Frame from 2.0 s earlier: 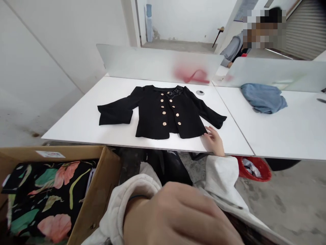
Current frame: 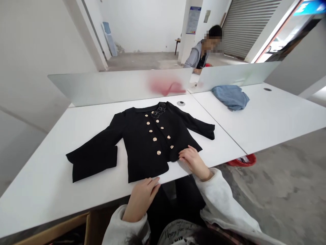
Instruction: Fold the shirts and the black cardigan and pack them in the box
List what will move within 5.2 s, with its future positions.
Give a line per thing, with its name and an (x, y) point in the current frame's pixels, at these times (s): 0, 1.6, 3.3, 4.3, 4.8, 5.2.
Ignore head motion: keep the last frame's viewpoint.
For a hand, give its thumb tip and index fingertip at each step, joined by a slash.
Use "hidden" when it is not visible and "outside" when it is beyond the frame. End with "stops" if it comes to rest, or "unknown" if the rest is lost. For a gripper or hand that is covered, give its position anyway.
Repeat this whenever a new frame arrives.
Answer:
black cardigan with gold buttons: (155, 140) (162, 138) (158, 131) (161, 130) stops
left hand: (157, 183)/(159, 181) (150, 176)/(151, 177) (57, 184)/(33, 195) (163, 164)/(162, 157) (168, 151)/(166, 149) (161, 142)/(163, 146)
right hand: (183, 157)/(180, 158) (206, 144)/(201, 141) (151, 139)/(148, 132) (182, 146)/(179, 145) (180, 153)/(176, 146) (178, 147)/(173, 139)

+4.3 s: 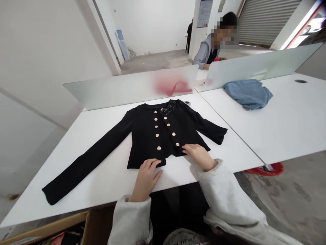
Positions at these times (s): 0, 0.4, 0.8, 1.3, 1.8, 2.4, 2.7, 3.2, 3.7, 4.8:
black cardigan with gold buttons: (161, 133) (161, 132) (161, 130) (161, 134) (162, 135) (163, 133) (163, 133) (164, 134) (162, 139) (163, 136)
left hand: (160, 168)/(161, 161) (167, 155)/(166, 152) (160, 145)/(162, 149) (161, 170)/(160, 152) (160, 165)/(161, 156) (148, 156)/(149, 152) (145, 154)/(146, 151) (130, 153)/(125, 151) (151, 135)/(152, 134) (168, 119)/(167, 114)
right hand: (183, 150)/(180, 148) (180, 158)/(176, 150) (178, 150)/(174, 142) (187, 140)/(183, 138) (204, 117)/(200, 123) (203, 120)/(199, 123) (187, 148)/(183, 145) (203, 136)/(207, 139) (223, 132)/(229, 132) (236, 128)/(243, 128)

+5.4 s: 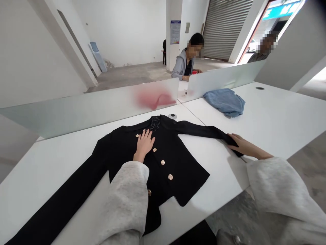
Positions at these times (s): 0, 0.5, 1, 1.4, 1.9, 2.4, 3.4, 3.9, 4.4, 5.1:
black cardigan with gold buttons: (152, 161) (152, 162) (153, 163) (153, 164) (157, 165) (158, 166) (153, 163) (150, 165) stops
left hand: (154, 138)/(152, 131) (153, 138)/(151, 132) (155, 139)/(154, 132) (156, 139)/(154, 133) (159, 139)/(161, 133) (149, 133)/(150, 134) (144, 134)/(139, 130) (144, 136)/(145, 127) (152, 222)/(154, 201) (164, 201)/(160, 184)

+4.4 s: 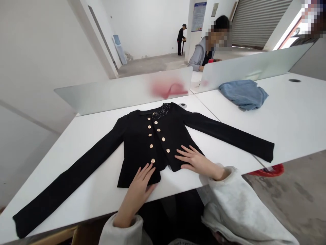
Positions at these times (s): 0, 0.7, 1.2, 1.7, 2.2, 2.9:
left hand: (154, 183)/(157, 169) (165, 170)/(163, 158) (158, 174)/(164, 168) (154, 174)/(159, 165) (158, 175)/(161, 165) (158, 170)/(155, 158)
right hand: (182, 168)/(175, 156) (186, 162)/(180, 159) (182, 173)/(175, 171) (177, 164)/(168, 154) (169, 181)/(163, 165) (149, 118)/(150, 118)

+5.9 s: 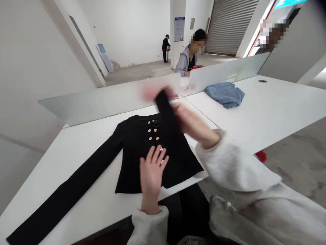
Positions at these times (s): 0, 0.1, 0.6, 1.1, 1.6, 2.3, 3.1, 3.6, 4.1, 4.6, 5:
black cardigan with gold buttons: hidden (153, 150) (157, 151) (156, 151) (156, 152) (157, 150) (156, 153) (155, 153) (157, 152) (157, 152) (161, 152)
left hand: (142, 158)/(155, 147) (123, 163)/(137, 151) (133, 167)/(133, 162) (91, 197)/(68, 197) (49, 222)/(33, 236) (135, 131)/(133, 121) (116, 137)/(119, 134) (134, 129)/(132, 127) (141, 159)/(140, 149) (152, 203)/(149, 182) (152, 202)/(148, 180)

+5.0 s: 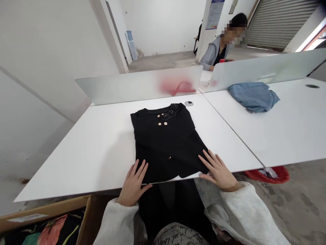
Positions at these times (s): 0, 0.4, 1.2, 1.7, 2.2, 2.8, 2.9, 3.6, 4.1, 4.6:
black cardigan with gold buttons: (166, 142) (167, 150) (169, 160) (168, 156) (161, 134) stops
left hand: (150, 182)/(149, 162) (128, 196)/(141, 179) (126, 206)/(138, 193) (130, 170)/(129, 168) (133, 122)/(134, 124) (133, 121)/(131, 122) (133, 121)/(130, 121) (151, 133)/(148, 127) (145, 129)/(143, 122) (150, 126)/(148, 121)
right hand: (200, 175)/(198, 157) (215, 178)/(202, 169) (224, 187)/(209, 180) (225, 160)/(213, 158) (184, 114)/(182, 114) (183, 114)/(182, 113) (184, 114)/(183, 113) (170, 128)/(169, 121) (168, 120)/(168, 113) (167, 124)/(167, 120)

